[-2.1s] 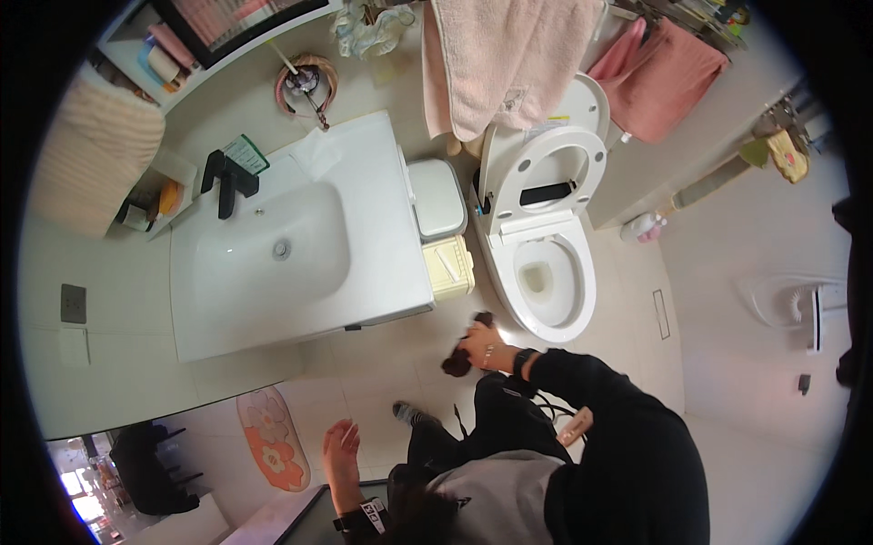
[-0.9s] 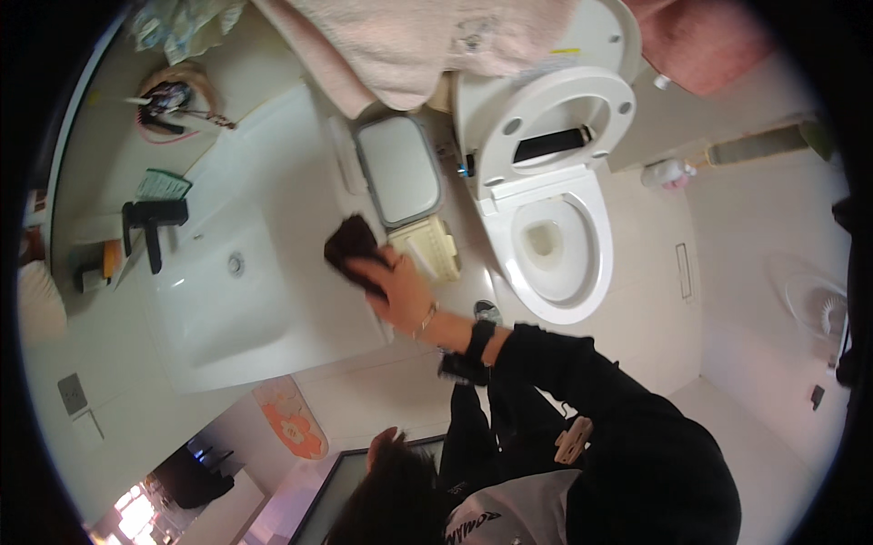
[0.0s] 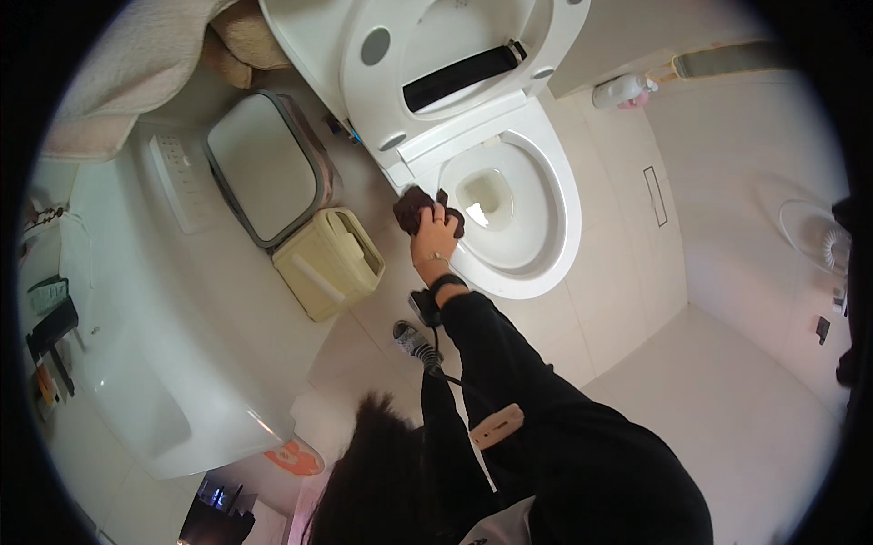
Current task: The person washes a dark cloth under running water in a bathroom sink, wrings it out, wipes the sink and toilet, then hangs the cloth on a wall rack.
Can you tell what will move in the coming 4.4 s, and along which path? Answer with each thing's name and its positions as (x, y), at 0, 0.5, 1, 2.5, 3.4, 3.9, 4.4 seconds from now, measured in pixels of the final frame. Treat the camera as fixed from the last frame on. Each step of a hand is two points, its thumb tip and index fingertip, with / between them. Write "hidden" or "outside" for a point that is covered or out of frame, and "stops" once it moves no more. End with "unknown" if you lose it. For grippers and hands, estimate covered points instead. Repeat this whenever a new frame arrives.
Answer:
dark brown cloth: (420, 210) (525, 222) (441, 159) (482, 202) (208, 474) (92, 392) (106, 390)
left hand: (376, 433)/(380, 427) (376, 417)/(381, 411) (381, 399)/(386, 394) (360, 443)/(365, 433) (220, 542)/(217, 524) (185, 531)/(183, 518) (133, 458)/(145, 440)
right hand: (420, 232)/(425, 213) (529, 240)/(524, 224) (460, 170)/(440, 168) (499, 214)/(493, 200) (197, 495)/(160, 435) (71, 399)/(64, 345) (91, 387)/(89, 361)

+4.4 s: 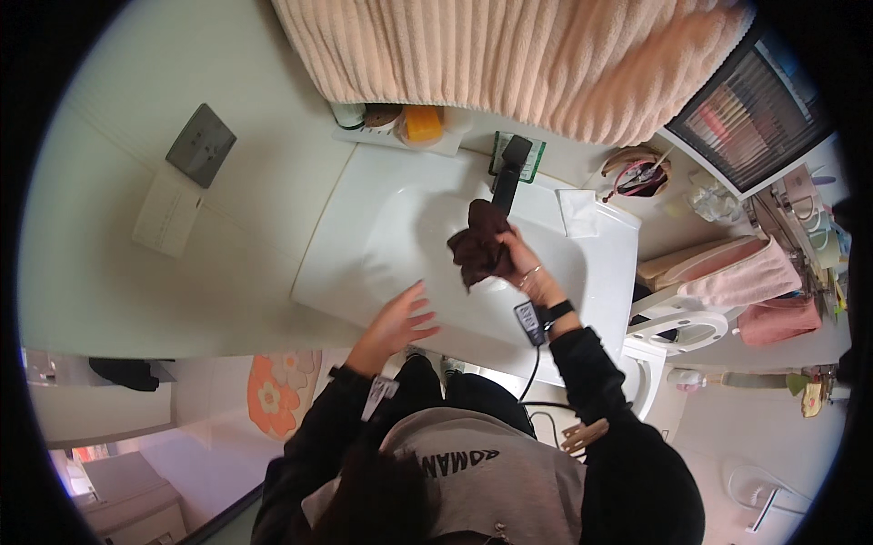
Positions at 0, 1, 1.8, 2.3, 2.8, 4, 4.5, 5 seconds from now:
dark brown cloth: (480, 245) (412, 254) (390, 256) (386, 265) (376, 282) (408, 266) (427, 259) (454, 262)
left hand: (415, 286)/(422, 292) (404, 247)/(412, 245) (376, 255)/(385, 249) (370, 264)/(379, 257) (363, 280)/(375, 275) (395, 264)/(402, 263) (424, 251)/(435, 252) (426, 237)/(422, 237)
right hand: (497, 234)/(494, 220) (506, 244)/(488, 244) (508, 248)/(494, 244) (510, 254)/(497, 250) (406, 230)/(397, 234) (476, 285)/(480, 269) (450, 293)/(457, 279) (501, 280)/(510, 278)

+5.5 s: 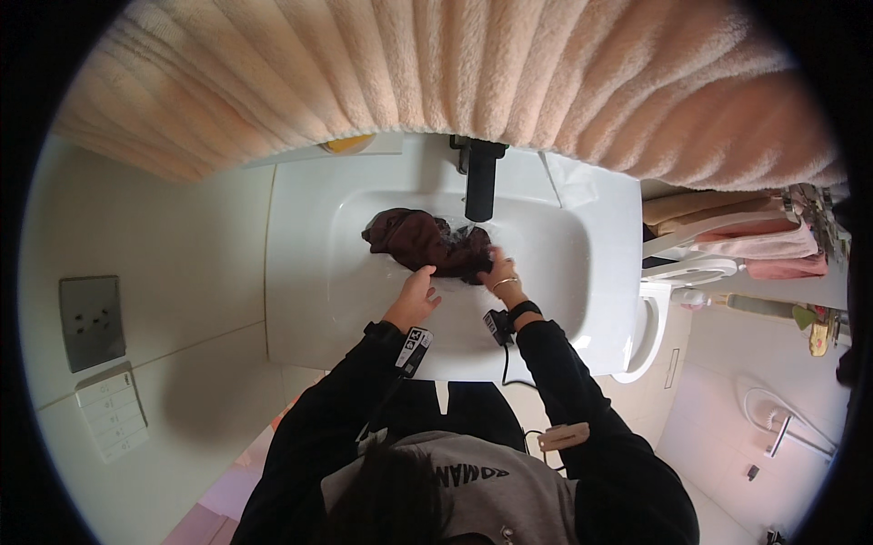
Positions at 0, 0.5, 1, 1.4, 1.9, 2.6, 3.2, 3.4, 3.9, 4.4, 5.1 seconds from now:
left hand: (431, 268)/(428, 272) (444, 255)/(464, 262) (459, 262)/(456, 262) (443, 263)/(455, 266) (450, 258)/(459, 260) (445, 275)/(441, 282) (436, 259)/(456, 262) (447, 261)/(458, 261) (446, 267)/(447, 273) (430, 263)/(447, 267) (455, 263)/(455, 266)
right hand: (477, 276)/(491, 248) (446, 286)/(442, 291) (490, 259)/(502, 237) (456, 274)/(463, 261) (459, 266)/(455, 276) (485, 274)/(485, 244) (441, 279)/(434, 280) (453, 271)/(448, 278) (478, 280)/(471, 253) (433, 291)/(437, 281) (486, 254)/(499, 236)

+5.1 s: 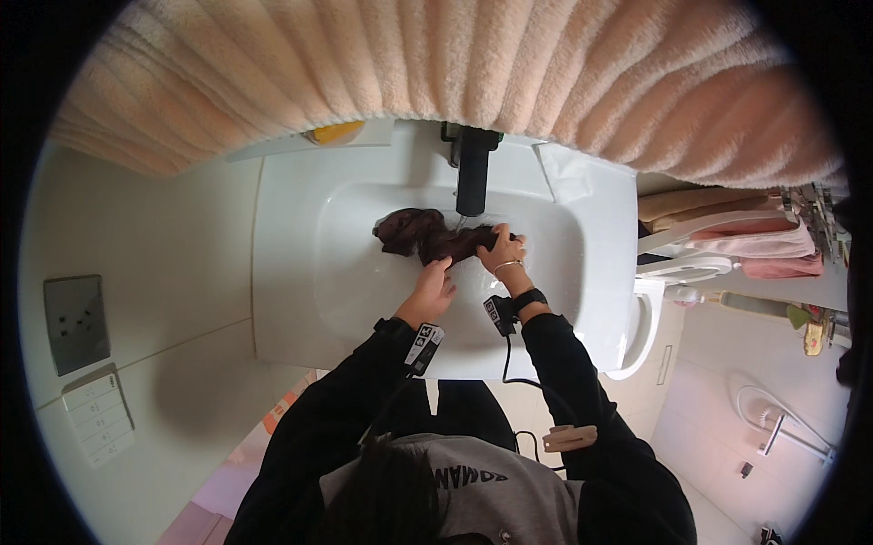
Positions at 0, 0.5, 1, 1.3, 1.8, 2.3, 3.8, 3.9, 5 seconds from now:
dark brown cloth: (436, 238) (419, 238) (422, 233) (440, 244) (442, 247) (433, 279) (433, 257) (432, 258) (460, 270)
left hand: (446, 258)/(446, 261) (423, 262)/(434, 267) (438, 256)/(450, 258) (443, 261)/(443, 257) (436, 285)/(427, 272) (422, 243)/(440, 255) (413, 243)/(440, 256) (416, 242)/(448, 256) (413, 243)/(417, 240)
right hand: (477, 249)/(491, 231) (441, 283)/(442, 259) (437, 279)/(439, 287) (466, 259)/(474, 246) (448, 279)/(453, 234) (433, 289)/(431, 267) (431, 281)/(428, 266) (427, 282)/(424, 268) (475, 267)/(481, 257)

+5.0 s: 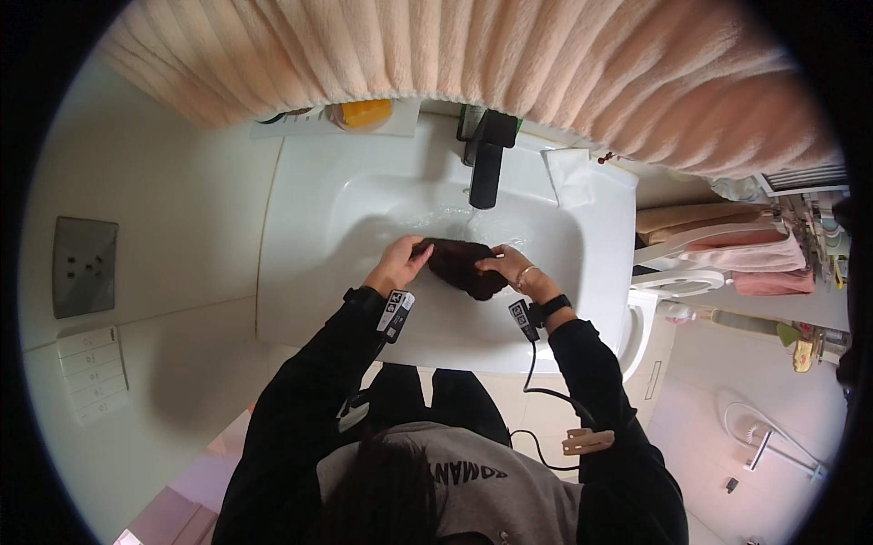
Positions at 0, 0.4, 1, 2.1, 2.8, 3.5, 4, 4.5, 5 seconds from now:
dark brown cloth: (462, 266) (449, 251) (455, 259) (455, 246) (439, 252) (466, 255) (542, 244) (492, 250) (480, 240)
left hand: (419, 236)/(422, 234) (460, 253)/(468, 256) (436, 241)/(440, 251) (415, 214)/(414, 205) (373, 289)/(380, 282) (400, 260)/(409, 256) (405, 239)/(416, 234) (494, 156)/(485, 124) (447, 185)/(447, 166)
right hand: (478, 263)/(483, 255) (474, 246)/(463, 257) (488, 252)/(486, 255) (511, 215)/(512, 212) (465, 264)/(460, 254) (512, 221)/(514, 215) (644, 183)/(633, 175) (523, 233)/(524, 228) (473, 281)/(496, 233)

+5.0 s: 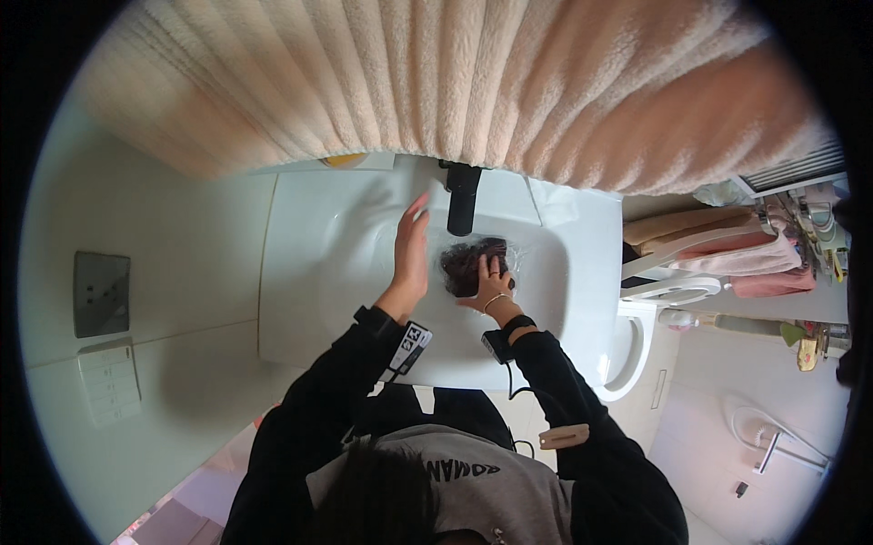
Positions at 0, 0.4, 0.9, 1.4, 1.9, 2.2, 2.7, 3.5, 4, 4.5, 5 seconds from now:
dark brown cloth: (469, 264) (435, 265) (443, 269) (447, 287) (430, 268) (430, 270) (425, 273) (442, 266) (440, 274) (433, 281) (451, 279)
left hand: (427, 216)/(428, 197) (424, 263)/(422, 266) (436, 255)/(455, 270) (437, 272)/(454, 276) (412, 277)/(406, 267) (404, 281)/(394, 282) (420, 256)/(440, 269) (429, 267)/(432, 269) (410, 255)/(408, 261) (428, 249)/(442, 260) (447, 254)/(456, 258)
right hand: (464, 304)/(485, 256) (431, 299)/(445, 269) (433, 307)/(425, 286) (440, 300)/(434, 290) (478, 274)/(478, 270) (443, 281)/(477, 253) (420, 297)/(418, 288) (466, 278)/(468, 259) (453, 303)/(445, 270) (431, 284)/(426, 271) (460, 266)/(451, 267)

